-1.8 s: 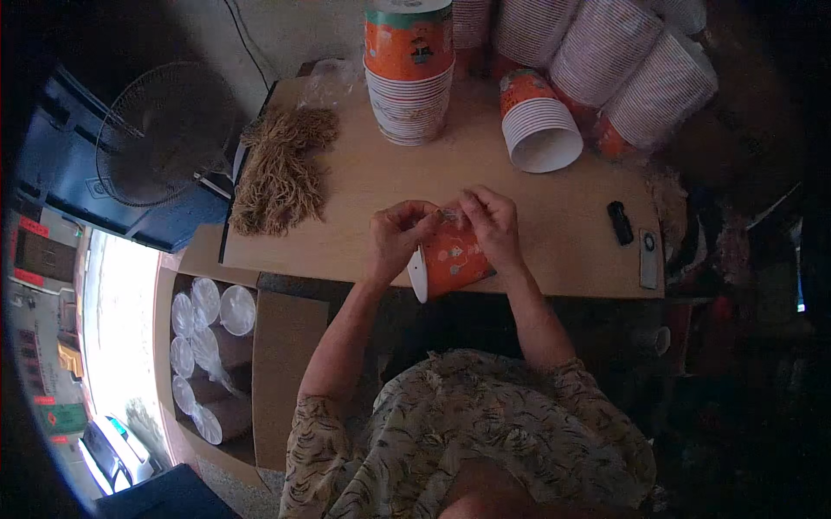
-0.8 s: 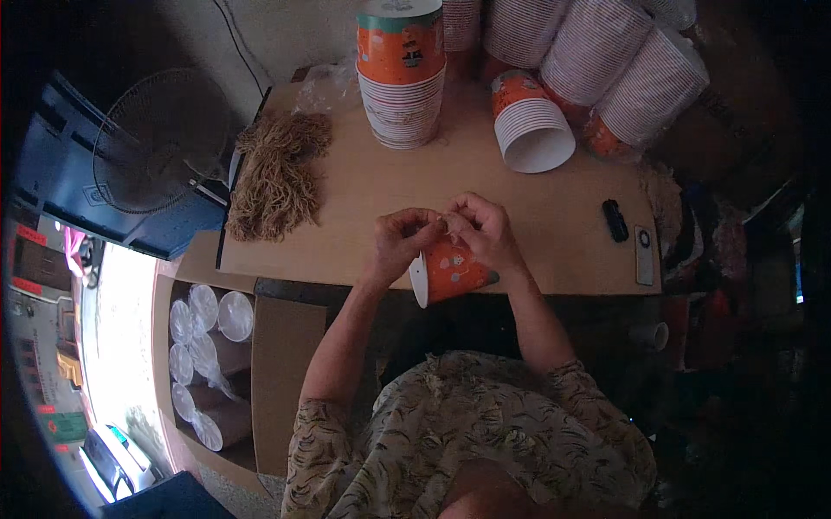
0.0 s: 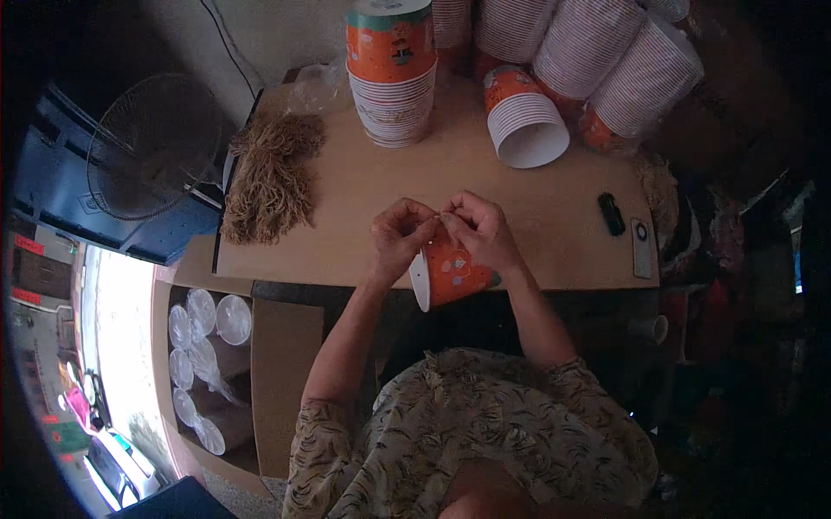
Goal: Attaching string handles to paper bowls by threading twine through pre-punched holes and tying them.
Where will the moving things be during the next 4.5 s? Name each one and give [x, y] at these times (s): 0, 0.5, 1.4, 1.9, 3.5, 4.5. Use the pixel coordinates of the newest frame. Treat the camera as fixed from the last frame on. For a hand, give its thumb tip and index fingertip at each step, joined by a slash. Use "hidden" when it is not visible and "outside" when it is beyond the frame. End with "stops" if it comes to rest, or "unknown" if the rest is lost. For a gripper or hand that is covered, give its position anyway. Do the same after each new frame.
piece of brown twine: [439, 214] [439, 205] [439, 206] [439, 210] [446, 219] [469, 232]
left hand: [432, 225]/[431, 218] [430, 211]/[426, 209] [430, 213]/[428, 211] [430, 216]/[429, 213] [441, 232]/[440, 212] [434, 259]/[436, 246]
right hand: [446, 219]/[446, 219] [444, 209]/[439, 202] [448, 205]/[444, 200] [450, 203]/[447, 206] [460, 219]/[462, 216] [506, 212]/[500, 216]

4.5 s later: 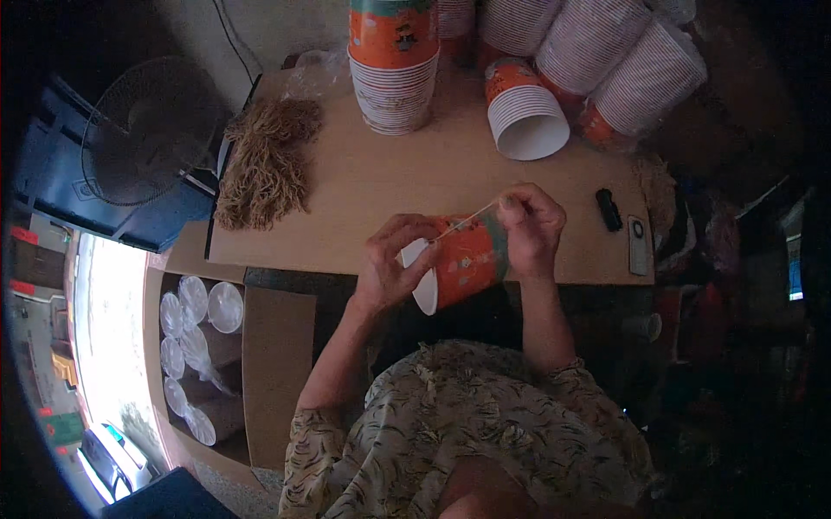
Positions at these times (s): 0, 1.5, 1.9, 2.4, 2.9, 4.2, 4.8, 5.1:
orange printed paper bowl: [457, 259] [420, 193] [420, 193] [420, 193] [423, 197] [424, 206] [415, 205] [407, 201]
piece of brown twine: [467, 218] [479, 211] [453, 273] [461, 280] [473, 236] [418, 212] [423, 197] [426, 210]
left hand: [431, 245]/[433, 233] [456, 270]/[462, 262] [450, 297]/[454, 291] [449, 292]/[447, 290] [399, 256]/[407, 237] [387, 265]/[396, 241] [399, 248]/[397, 238] [419, 263]/[431, 240]
right hand: [506, 200]/[499, 203] [509, 218]/[490, 218] [462, 288]/[448, 277] [474, 273]/[472, 273] [488, 240]/[485, 230] [450, 240]/[455, 238] [443, 214]/[449, 207] [437, 212]/[442, 205]

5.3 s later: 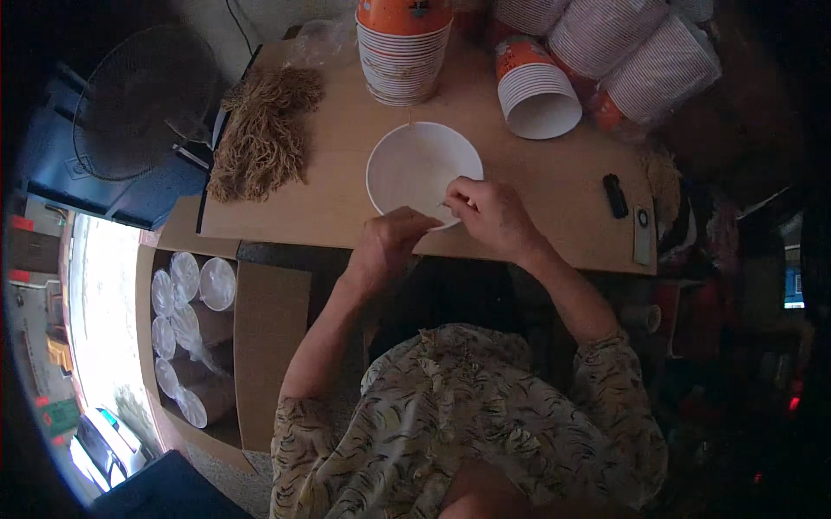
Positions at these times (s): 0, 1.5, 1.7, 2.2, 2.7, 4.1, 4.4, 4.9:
orange printed paper bowl: [423, 175] [439, 192] [442, 195] [442, 198] [443, 198] [445, 187] [451, 175] [464, 165]
piece of brown twine: [435, 193] [444, 189] [465, 180] [465, 183] [457, 183] [466, 176] [457, 177] [478, 162]
left hand: [418, 239]/[437, 221] [418, 255]/[430, 242] [418, 253]/[433, 241] [421, 254]/[427, 248] [419, 254]/[426, 247] [422, 244]/[426, 230] [427, 226]/[430, 209] [449, 229]/[436, 214]
right hand: [449, 200]/[454, 196] [449, 230]/[453, 226] [450, 231]/[454, 228] [449, 237]/[455, 233] [449, 238]/[454, 235] [443, 241]/[447, 238] [458, 238]/[463, 235] [465, 224]/[463, 216]

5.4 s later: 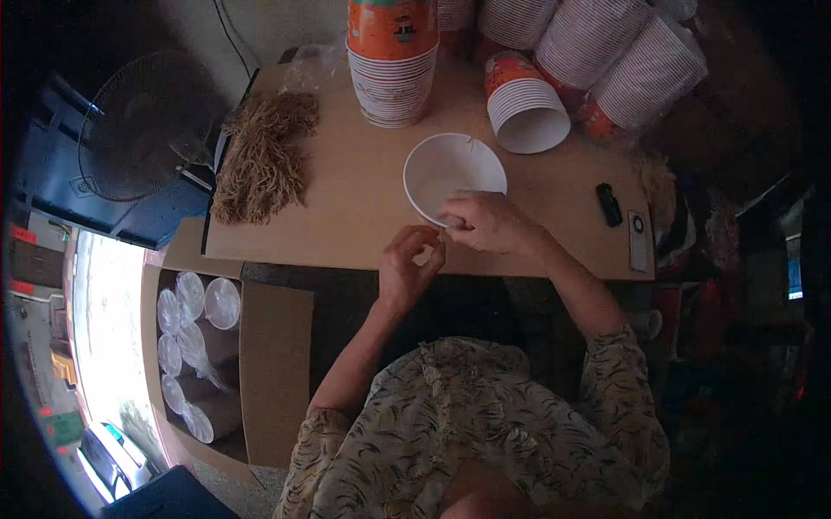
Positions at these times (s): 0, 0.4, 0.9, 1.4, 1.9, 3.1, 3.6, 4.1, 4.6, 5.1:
orange printed paper bowl: [454, 180] [457, 176] [442, 171] [414, 173] [478, 288] [463, 298] [464, 298] [470, 291] [457, 287] [478, 285]
piece of brown twine: [461, 175] [446, 198] [450, 202] [452, 215] [464, 237] [449, 265] [455, 273] [459, 270] [457, 267] [459, 253]
left hand: [439, 242]/[437, 238] [449, 260]/[444, 259] [442, 227]/[440, 223] [443, 218]/[437, 213] [444, 239]/[442, 237] [438, 274]/[435, 265] [442, 282]/[450, 278] [447, 282]/[452, 278] [442, 282]/[446, 282] [448, 278]/[451, 277]
right hand: [456, 239]/[459, 227] [455, 254]/[451, 239] [467, 234]/[462, 221] [465, 221]/[457, 211] [494, 225]/[492, 218] [456, 270]/[456, 266] [462, 259]/[463, 257] [473, 256]/[471, 249] [468, 257]/[466, 251] [470, 242]/[470, 237]

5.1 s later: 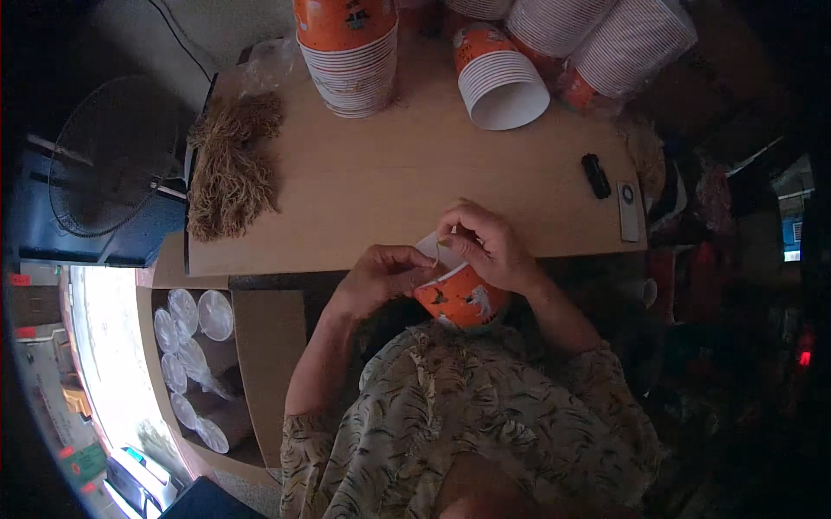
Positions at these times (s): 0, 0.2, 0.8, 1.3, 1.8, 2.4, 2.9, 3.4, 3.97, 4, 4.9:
piece of brown twine: [438, 252] [438, 250] [442, 250] [449, 237] [447, 235] [448, 231] [455, 242] [457, 243] [449, 236] stops
left hand: [429, 277]/[433, 275] [427, 264]/[430, 263] [428, 261]/[433, 260] [440, 246]/[437, 232] [438, 250]/[438, 241] [437, 239]/[439, 235] [440, 246]/[444, 243] [441, 250]/[447, 246] [440, 240]/[445, 237] stops
right hand: [448, 241]/[448, 235] [453, 235]/[451, 229] [445, 228]/[440, 222] [446, 224]/[447, 226] [445, 229]/[448, 230] [448, 219]/[448, 222] [467, 245]/[464, 232] [462, 246]/[464, 237] [458, 243]/[460, 238] [458, 243]/[460, 237] [456, 235]/[462, 232]

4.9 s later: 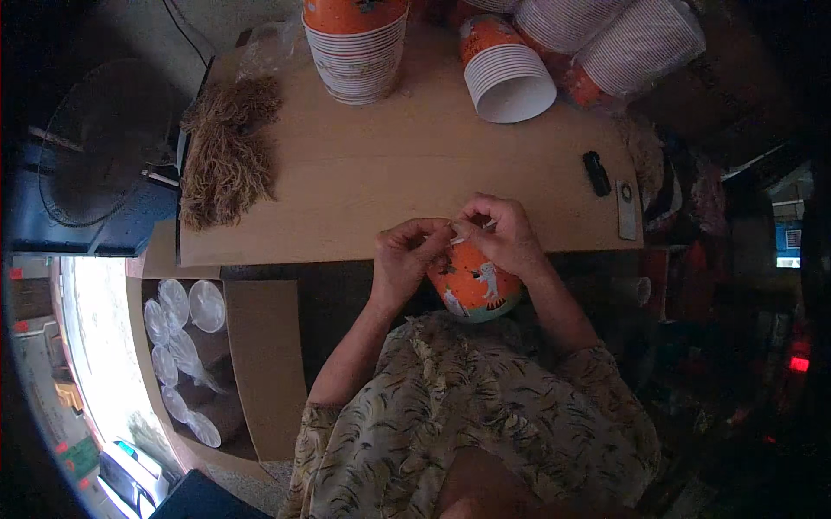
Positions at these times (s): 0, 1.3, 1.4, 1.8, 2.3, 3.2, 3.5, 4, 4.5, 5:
orange printed paper bowl: [474, 274] [478, 277] [477, 278] [476, 277] [476, 278] [477, 275] [477, 273] [477, 263] [477, 258] [478, 238]
piece of brown twine: [453, 227] [457, 233] [457, 231] [457, 231] [454, 226] [457, 226] [458, 222] [454, 219] [452, 218] [487, 187]
left hand: [443, 229]/[450, 227] [448, 238]/[446, 239] [449, 237]/[446, 238] [449, 238]/[446, 239] [450, 236]/[446, 235] [448, 241]/[449, 238] [451, 229]/[454, 223] [440, 224]/[444, 224] [439, 235]/[438, 228] [449, 250]/[444, 227]
right hand: [459, 228]/[465, 225] [464, 234]/[464, 232] [465, 228]/[467, 228] [463, 231]/[463, 232] [465, 229]/[459, 221] [465, 212]/[467, 211] [462, 212]/[464, 213] [464, 202]/[463, 200] [466, 183]/[455, 159] [506, 185]/[501, 169]

